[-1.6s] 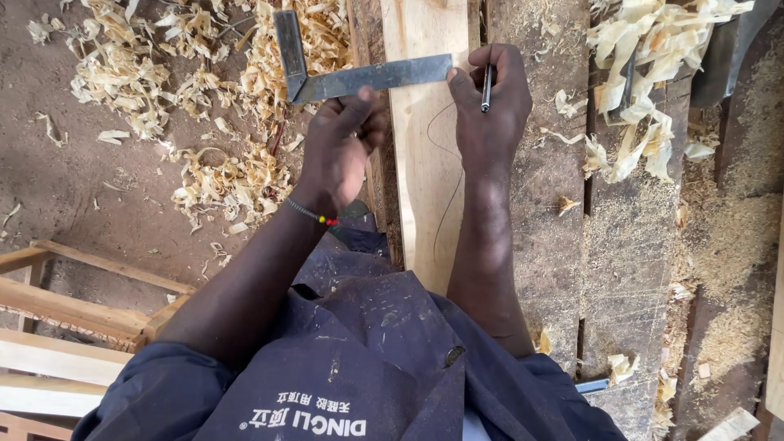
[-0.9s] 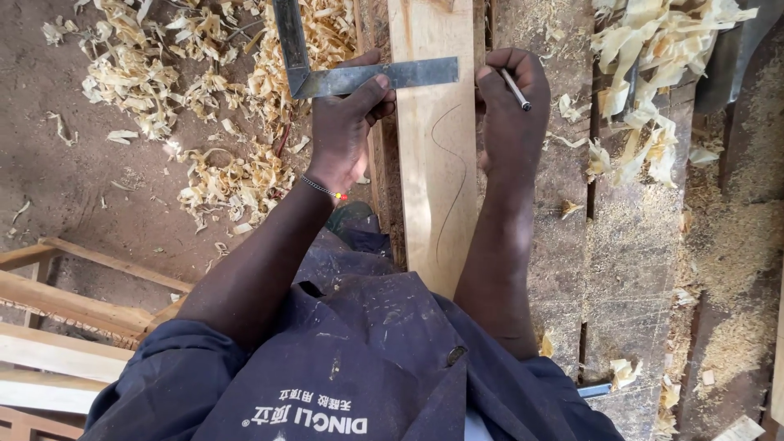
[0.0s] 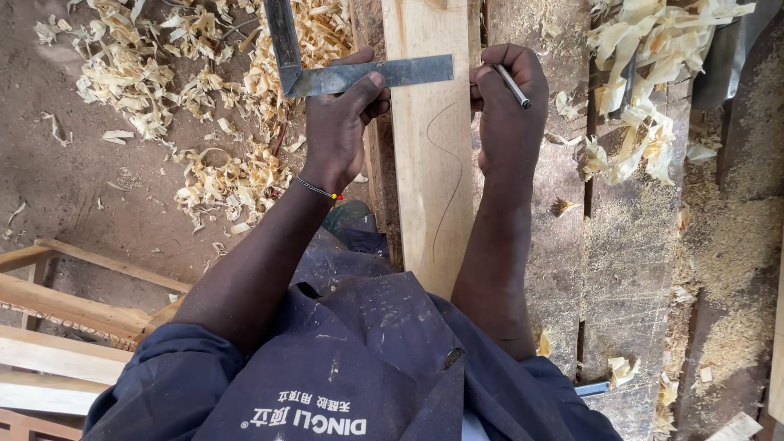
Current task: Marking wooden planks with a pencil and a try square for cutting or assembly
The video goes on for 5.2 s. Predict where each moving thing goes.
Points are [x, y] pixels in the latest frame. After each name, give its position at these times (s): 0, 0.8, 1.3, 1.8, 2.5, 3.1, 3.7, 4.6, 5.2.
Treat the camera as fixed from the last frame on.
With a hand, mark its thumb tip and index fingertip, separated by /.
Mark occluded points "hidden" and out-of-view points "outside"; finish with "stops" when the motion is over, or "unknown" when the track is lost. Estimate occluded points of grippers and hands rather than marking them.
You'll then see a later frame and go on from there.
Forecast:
metal try square: [339, 78] [340, 79] [334, 78] [297, 89] [292, 87] [293, 82] [289, 82] [294, 80] [344, 57]
silver and black pencil: [511, 85] [510, 85] [508, 83] [440, 102] [503, 77] [538, 71] [554, 76] [493, 81] [519, 82]
left hand: [378, 76]/[370, 53] [377, 77]/[373, 53] [375, 78]/[367, 54] [350, 82]/[353, 53] [369, 78]/[365, 53] [369, 75]/[364, 50] [367, 75]/[362, 50] [382, 77]/[374, 46] [354, 54]/[353, 31]
right hand: [483, 73]/[482, 59] [485, 77]/[481, 58] [486, 62]/[489, 49] [414, 80]/[400, 75] [464, 66]/[464, 46] [498, 51]/[512, 33] [522, 56]/[538, 35] [445, 54]/[457, 43] [486, 55]/[492, 46]

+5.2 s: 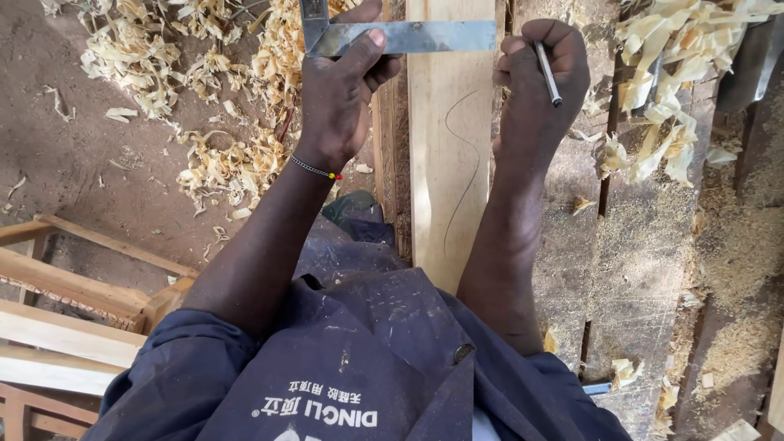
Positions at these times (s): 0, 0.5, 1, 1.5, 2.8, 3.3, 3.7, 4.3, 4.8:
metal try square: [368, 38] [373, 51] stops
silver and black pencil: [548, 72] [542, 73] [544, 73] [542, 75] [578, 56] [570, 59] [569, 58] stops
left hand: [378, 36]/[378, 12] [383, 49]/[382, 25] [385, 49]/[382, 23] [384, 52]/[379, 27] stops
right hand: [515, 43]/[522, 33] [512, 59]/[512, 43] [514, 59]/[512, 42] [514, 60]/[512, 42] [551, 36]/[537, 25] [533, 50]/[520, 37] [521, 59]/[520, 44] [516, 69]/[509, 56] [516, 67]/[508, 55]

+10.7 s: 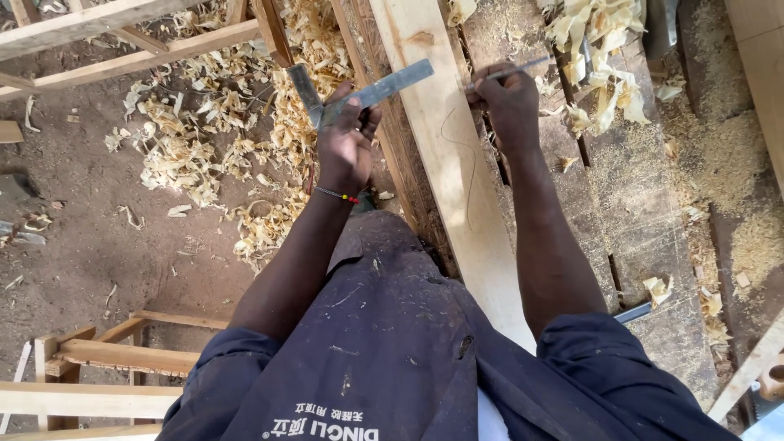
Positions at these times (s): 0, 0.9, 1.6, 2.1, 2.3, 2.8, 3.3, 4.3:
metal try square: [353, 102] [285, 61] [245, 42] [237, 59] [238, 65] [265, 94] [319, 217] [353, 414]
silver and black pencil: [507, 72] outside hidden hidden hidden outside [489, 68] [564, 367]
left hand: [355, 102]/[349, 87] [282, 56]/[284, 53] [242, 36]/[246, 36] [236, 57]/[237, 51] [237, 63]/[235, 56] [265, 88]/[267, 83] [321, 217]/[319, 201] [357, 423]/[349, 390]
right hand: [480, 83]/[475, 84] outside outside unknown

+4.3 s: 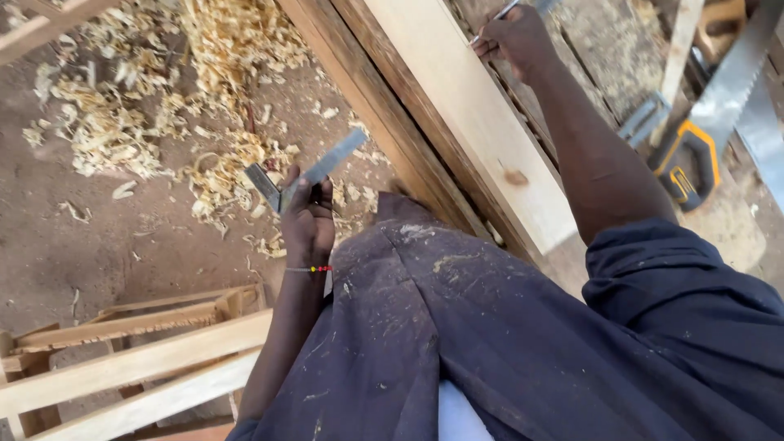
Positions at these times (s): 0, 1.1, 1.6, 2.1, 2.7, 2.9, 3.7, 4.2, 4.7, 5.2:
metal try square: [304, 183] [442, 254] [470, 218] [460, 172] [457, 164] stops
silver and black pencil: [496, 18] [656, 245] [568, 232] [524, 185] [522, 181] [523, 181] [530, 186] stops
left hand: [306, 178]/[295, 164] [444, 256]/[433, 240] [476, 217]/[464, 201] [466, 170]/[452, 154] [477, 158]/[458, 142] stops
right hand: [482, 27]/[479, 30] [623, 252]/[620, 246] [561, 225]/[554, 211] [515, 191]/[511, 162] [515, 184]/[508, 158] [514, 184]/[508, 158] [523, 185]/[511, 165] [536, 185]/[512, 182] stops

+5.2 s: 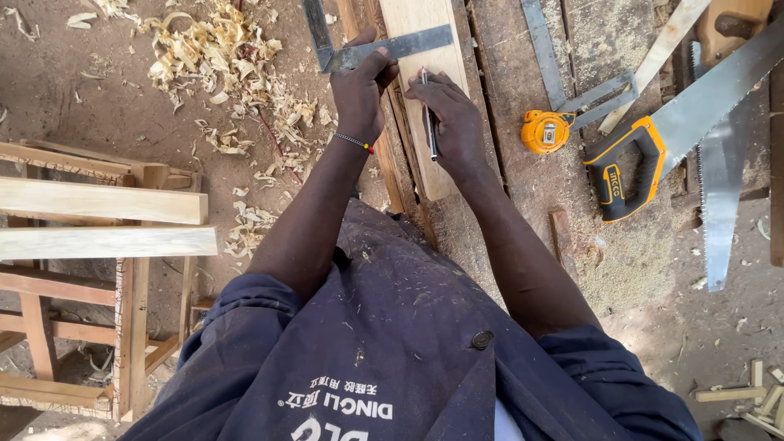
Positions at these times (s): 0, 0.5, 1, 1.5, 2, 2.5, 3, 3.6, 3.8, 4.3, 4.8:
metal try square: [365, 54] [365, 53] [363, 54] [365, 55] [319, 84] stops
silver and black pencil: [429, 114] [430, 113] [430, 112] [430, 113] [413, 109] [412, 109] [463, 98] stops
left hand: [384, 51]/[376, 33] [384, 52]/[377, 33] [385, 51]/[377, 31] [384, 52]/[377, 33] [338, 82]/[330, 61] [383, 71]/[376, 46] stops
right hand: [433, 112]/[408, 92] [418, 102]/[407, 92] [419, 102]/[406, 90] [417, 103]/[407, 88] [406, 104]/[394, 81] [408, 104]/[390, 87] [449, 74]/[443, 47] stops

